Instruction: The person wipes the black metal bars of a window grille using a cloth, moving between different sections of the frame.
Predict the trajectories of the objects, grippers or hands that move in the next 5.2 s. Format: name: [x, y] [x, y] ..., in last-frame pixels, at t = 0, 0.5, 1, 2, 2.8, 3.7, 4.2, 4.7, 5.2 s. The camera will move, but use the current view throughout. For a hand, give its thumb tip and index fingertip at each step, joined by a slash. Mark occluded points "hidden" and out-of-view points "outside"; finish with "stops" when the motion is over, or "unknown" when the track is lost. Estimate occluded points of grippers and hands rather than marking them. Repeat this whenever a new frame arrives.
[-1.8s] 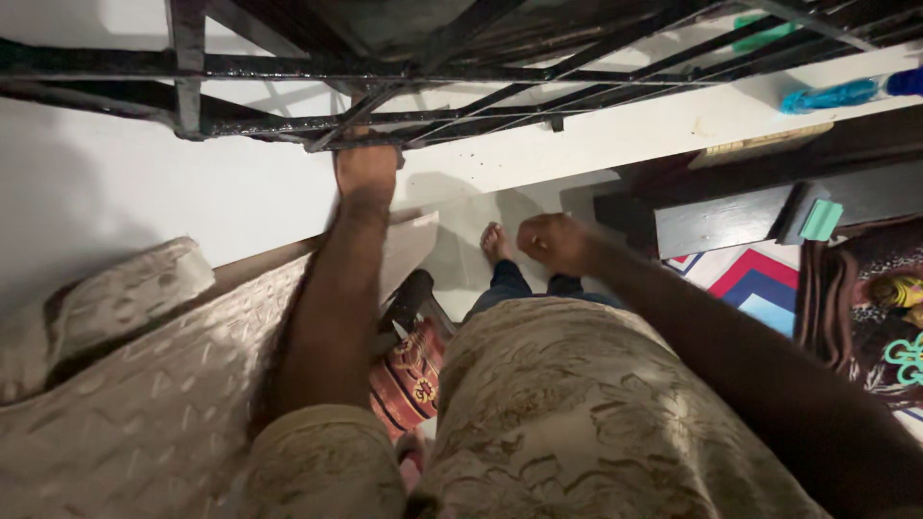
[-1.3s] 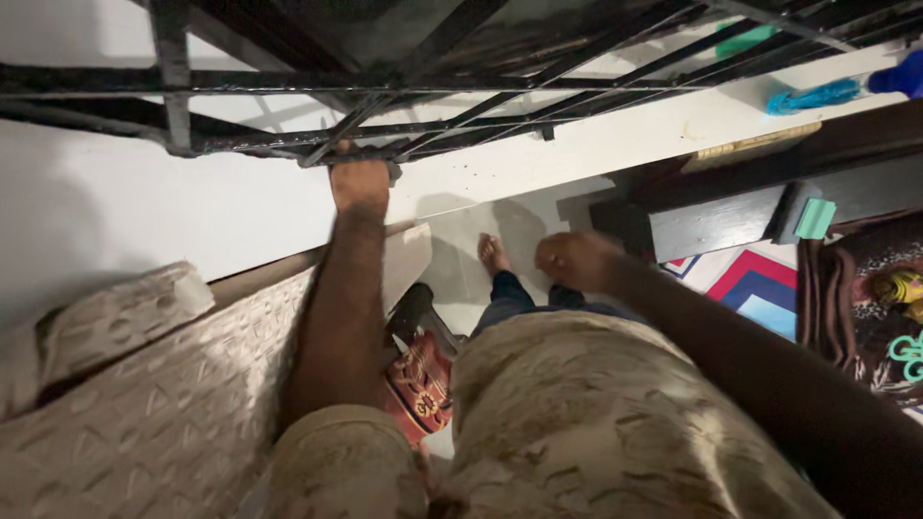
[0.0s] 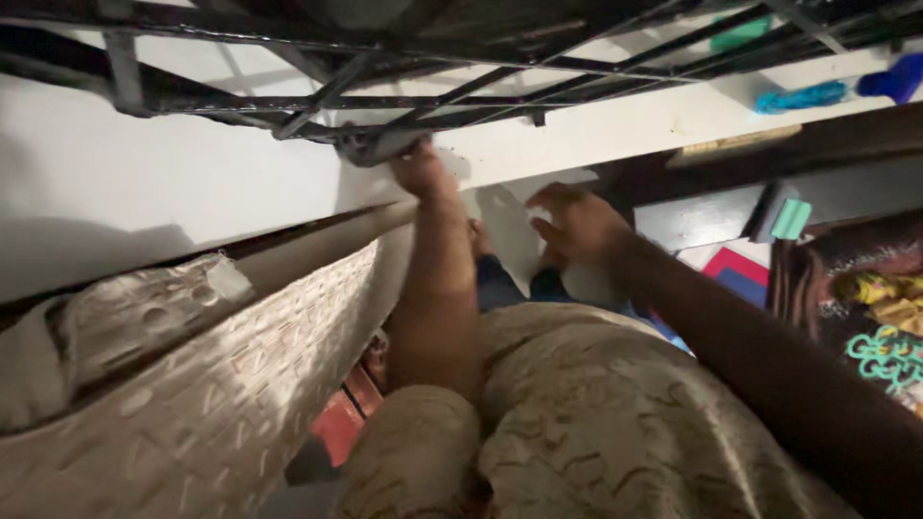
grey cloth: [387, 146] [418, 144] [439, 134] [429, 126] [458, 142] [514, 109] [462, 132] [532, 164] [523, 151]
left hand: [424, 140]/[405, 132] [433, 127]/[427, 127] [455, 145]/[456, 143] [452, 130]/[456, 132] [449, 149]/[439, 127] [500, 112]/[494, 99] [458, 139]/[452, 132] [519, 157]/[509, 157] [514, 178]/[501, 174]
right hand: [537, 224]/[536, 206] [561, 247]/[556, 239] [552, 221]/[551, 214] [517, 224]/[516, 194] [539, 220]/[543, 192] [570, 219]/[577, 193] [596, 226]/[600, 206] [575, 212]/[579, 184] [531, 154]/[537, 152]

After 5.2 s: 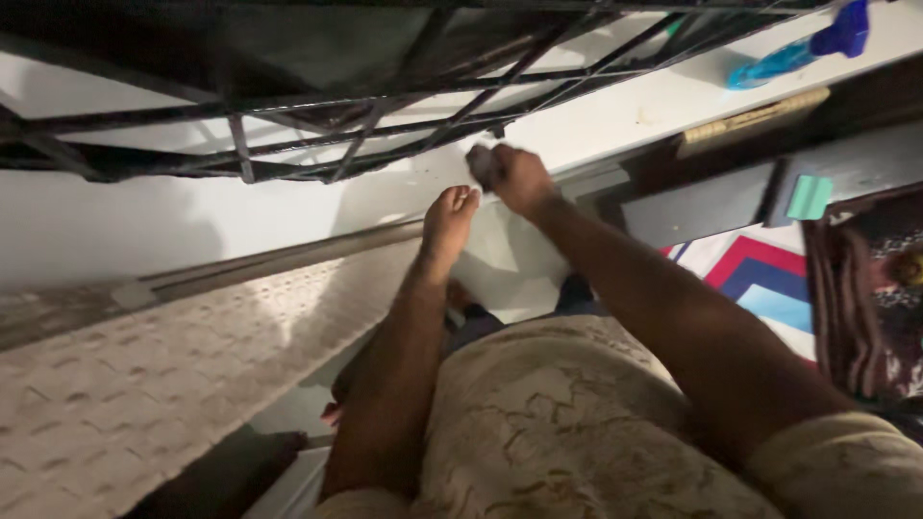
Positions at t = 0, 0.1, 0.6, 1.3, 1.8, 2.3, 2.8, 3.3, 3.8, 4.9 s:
grey cloth: [482, 166] [472, 137] [483, 120] [506, 110] [504, 114] [508, 118] [492, 140] [513, 127] [517, 120] [583, 95]
left hand: [476, 191]/[469, 188] [462, 210]/[459, 205] [450, 212]/[441, 195] [456, 191]/[446, 183] [467, 194]/[460, 189] [464, 193]/[458, 191] [472, 183]/[469, 183] [465, 210]/[464, 213] [503, 196]/[498, 188] [475, 146]/[442, 107]
right hand: [489, 167]/[497, 164] [484, 144]/[484, 132] [490, 151]/[488, 142] [518, 152]/[506, 118] [516, 153]/[515, 131] [510, 133]/[527, 129] [498, 134]/[501, 112] [528, 129]/[514, 108] [529, 137]/[522, 98] [611, 107]/[606, 89]

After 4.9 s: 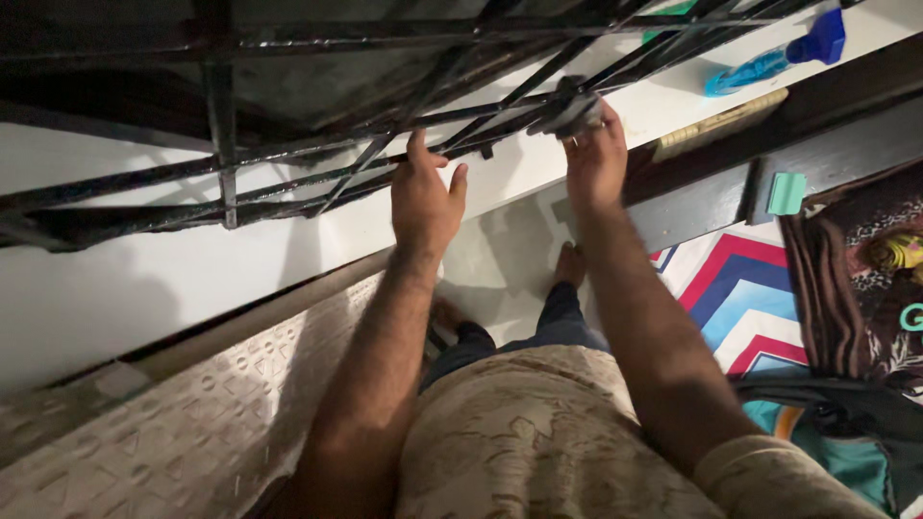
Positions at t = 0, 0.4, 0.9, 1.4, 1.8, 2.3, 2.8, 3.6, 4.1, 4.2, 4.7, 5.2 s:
grey cloth: [568, 111] [534, 115] [534, 108] [550, 110] [582, 104] [574, 123] [568, 115] [547, 131] [594, 117] [621, 85] [600, 94] [604, 101]
left hand: [465, 171]/[427, 133] [497, 144]/[476, 94] [495, 166]/[472, 82] [495, 170]/[471, 85] [496, 168]/[473, 82] [492, 175]/[469, 96] [492, 169]/[471, 85] [490, 174]/[468, 91] [492, 167]/[470, 83] [495, 167]/[474, 85] [492, 170]/[469, 91] [493, 168]/[464, 89]
right hand: [597, 121]/[590, 103] [540, 121]/[534, 112] [536, 126]/[536, 123] [539, 146]/[538, 131] [600, 132]/[595, 92] [576, 135]/[574, 111] [591, 140]/[613, 112] [553, 135]/[547, 133] [609, 116]/[618, 101] [629, 82]/[613, 82] [622, 105]/[626, 69] [582, 108]/[583, 75]

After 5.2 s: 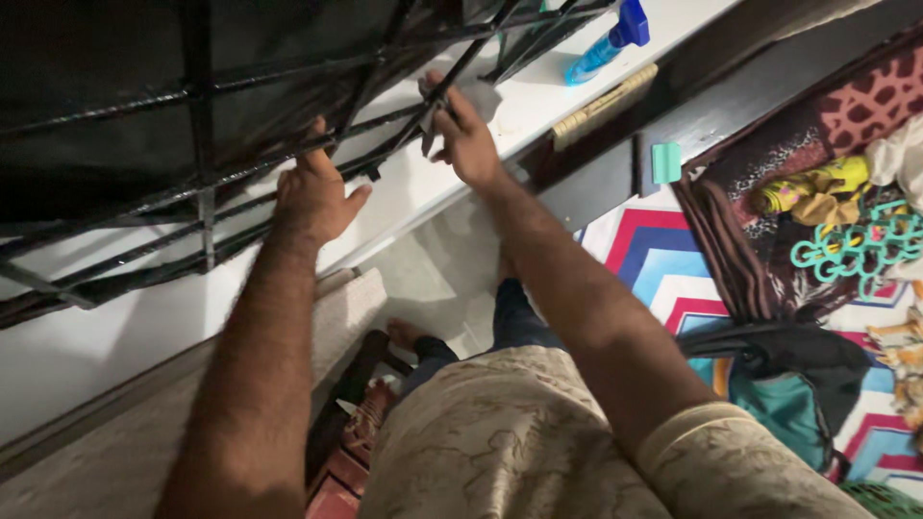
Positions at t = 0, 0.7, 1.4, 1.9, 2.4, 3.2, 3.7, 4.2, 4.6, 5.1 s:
grey cloth: [461, 105] [448, 89] [461, 69] [507, 48] [522, 7] outside outside [513, 8] outside outside
right hand: [441, 116]/[436, 84] [453, 90]/[449, 82] [473, 70]/[470, 54] [529, 57]/[529, 33] [488, 40]/outside outside outside [510, 51]/outside outside outside

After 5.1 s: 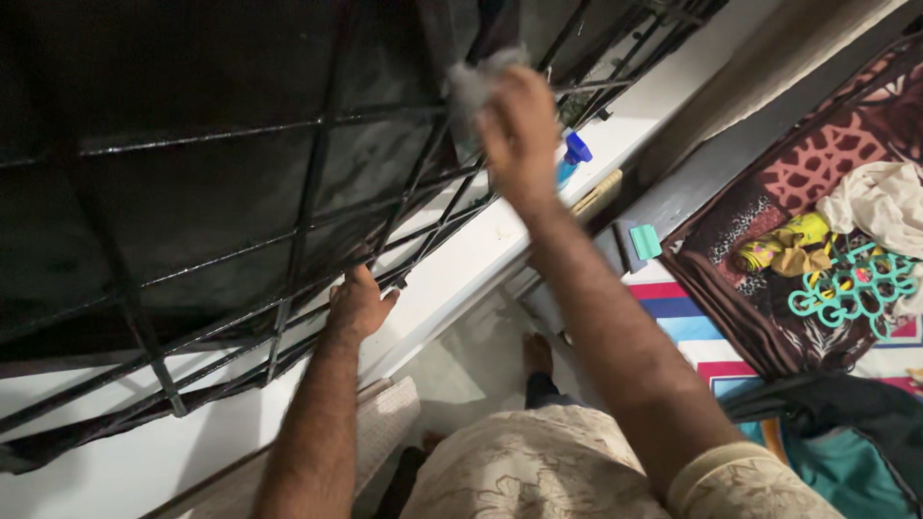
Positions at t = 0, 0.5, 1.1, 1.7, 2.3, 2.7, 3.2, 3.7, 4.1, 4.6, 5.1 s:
grey cloth: [480, 87] [518, 84] [516, 98] [491, 50] [496, 75] outside outside outside [560, 25] [357, 138] [381, 258]
left hand: [395, 295]/[359, 254] [395, 293]/[354, 248] [403, 296]/[350, 259] [408, 295]/[357, 277] [405, 296]/[350, 280] [414, 289]/[358, 267] [292, 201]/[268, 177] [233, 185]/[188, 122] [242, 179]/[211, 139] [235, 194]/[211, 154] [240, 204]/[251, 216]
right hand: [490, 120]/[502, 84] [524, 107]/[520, 83] [527, 115]/[528, 100] [505, 46]/[510, 18] [514, 85]/[517, 50] outside [540, 20]/outside [627, 1]/outside [551, 97]/[538, 65] [392, 152]/[362, 129] [415, 310]/[391, 290]

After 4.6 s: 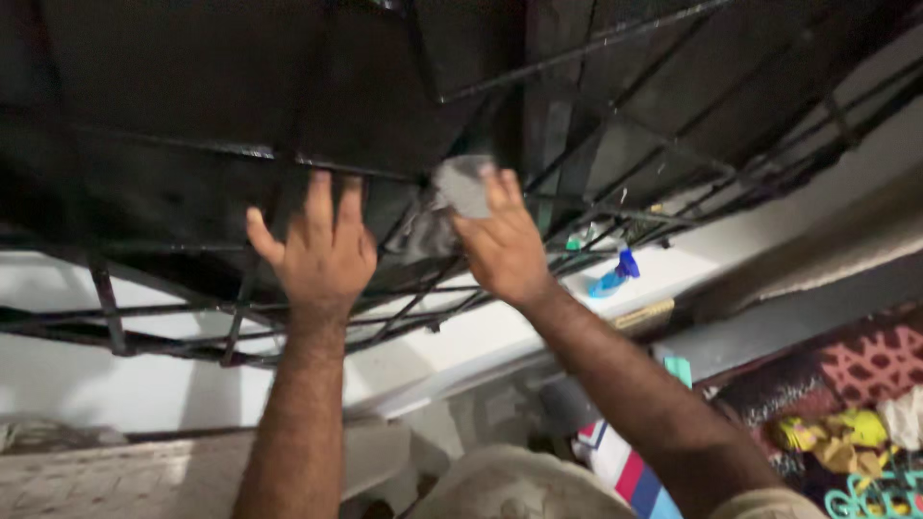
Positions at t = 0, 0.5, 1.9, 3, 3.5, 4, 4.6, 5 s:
grey cloth: [447, 202] [429, 296] [681, 316] [574, 273] [548, 270] [570, 293] [483, 345] [568, 319]
blue spray bottle: [614, 275] [614, 275] [614, 275] [550, 368] [512, 349] [473, 362] [340, 374] [343, 370]
left hand: [349, 212]/[347, 182] [349, 220]/[352, 231] [628, 294]/[603, 245] [579, 368]/[563, 324] [531, 378]/[514, 340] [476, 373]/[469, 337] [350, 376]/[325, 358] [353, 392]/[305, 394]
right hand: [467, 219]/[452, 197] [439, 349]/[427, 325] [715, 321]/[697, 298] [628, 258]/[576, 242] [598, 256]/[554, 241] [605, 288]/[582, 271] [506, 331]/[481, 321] [590, 317]/[578, 303]

